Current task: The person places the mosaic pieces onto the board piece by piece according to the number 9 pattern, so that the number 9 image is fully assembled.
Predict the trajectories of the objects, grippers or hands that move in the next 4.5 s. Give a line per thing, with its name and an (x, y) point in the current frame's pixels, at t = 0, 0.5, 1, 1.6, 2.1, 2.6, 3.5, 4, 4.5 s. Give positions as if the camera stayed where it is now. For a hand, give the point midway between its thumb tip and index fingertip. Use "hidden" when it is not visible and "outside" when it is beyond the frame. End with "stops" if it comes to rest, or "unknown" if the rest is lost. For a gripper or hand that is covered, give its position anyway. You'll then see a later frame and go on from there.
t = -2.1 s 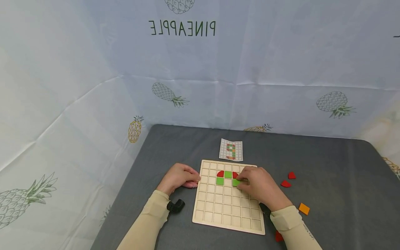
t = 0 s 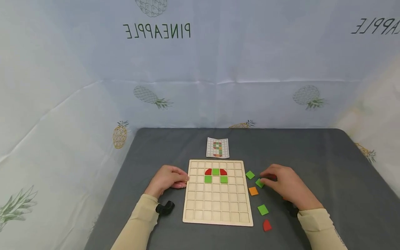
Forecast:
red quarter-circle tile: (269, 176) (269, 176) (270, 177) (269, 177) (265, 177) (234, 175) (209, 185) stops
right hand: (261, 183) (276, 182) (275, 185) (273, 182) (268, 183) (236, 180) (211, 191) stops

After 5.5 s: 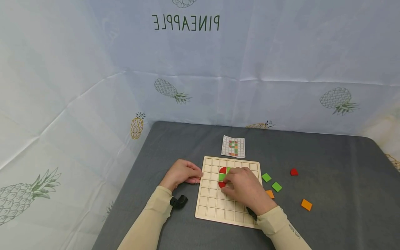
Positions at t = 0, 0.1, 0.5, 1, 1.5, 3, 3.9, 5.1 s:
green square tile: (277, 187) (277, 187) (277, 187) (277, 187) (277, 187) (271, 184) (236, 184) (230, 187)
right hand: (224, 189) (224, 189) (224, 190) (231, 187) (274, 191) (274, 191) (239, 188) (234, 189)

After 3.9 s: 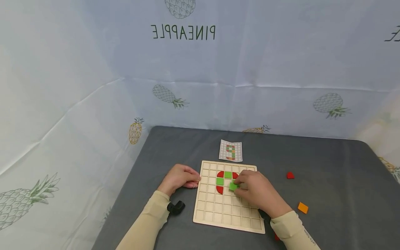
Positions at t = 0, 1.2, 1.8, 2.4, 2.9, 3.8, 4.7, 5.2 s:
orange square tile: (303, 208) (303, 208) (303, 208) (303, 208) (303, 208) (302, 206) (292, 198) (259, 185)
right hand: (236, 191) (232, 193) (232, 192) (221, 193) (235, 191) (299, 210) (294, 205) (260, 190)

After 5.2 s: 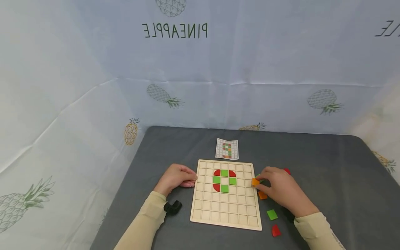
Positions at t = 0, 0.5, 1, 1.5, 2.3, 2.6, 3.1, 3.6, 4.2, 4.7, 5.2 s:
orange square tile: (256, 183) (236, 185) (234, 188) stops
right hand: (257, 188) (237, 188) (235, 192) (235, 193) (236, 192) (237, 192) (244, 189) (273, 191) (262, 184) (264, 182) (266, 181)

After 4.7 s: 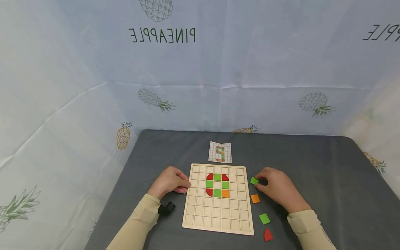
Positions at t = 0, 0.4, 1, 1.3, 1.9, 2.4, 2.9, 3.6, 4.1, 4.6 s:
green square tile: (254, 181) (257, 180) (246, 186) (236, 194) (227, 203) stops
right hand: (257, 186) (259, 185) (247, 190) (239, 198) (229, 206) (227, 206) (227, 205) (237, 202) (265, 219) (267, 222)

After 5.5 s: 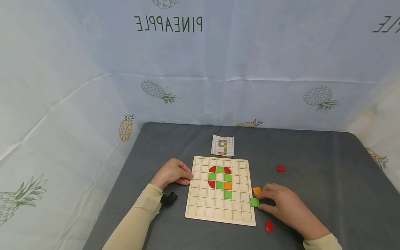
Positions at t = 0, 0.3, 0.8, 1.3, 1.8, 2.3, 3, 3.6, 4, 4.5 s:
green square tile: (254, 202) (241, 200) (231, 201) (229, 203) stops
red quarter-circle tile: (269, 226) (269, 226) (269, 226) (269, 226) (269, 226) (269, 226) (269, 226) (268, 224) (269, 221) (266, 218)
right hand: (258, 208) (244, 205) (234, 207) (232, 208) (232, 208) (232, 208) (256, 210) (266, 231) (273, 227) (265, 224)

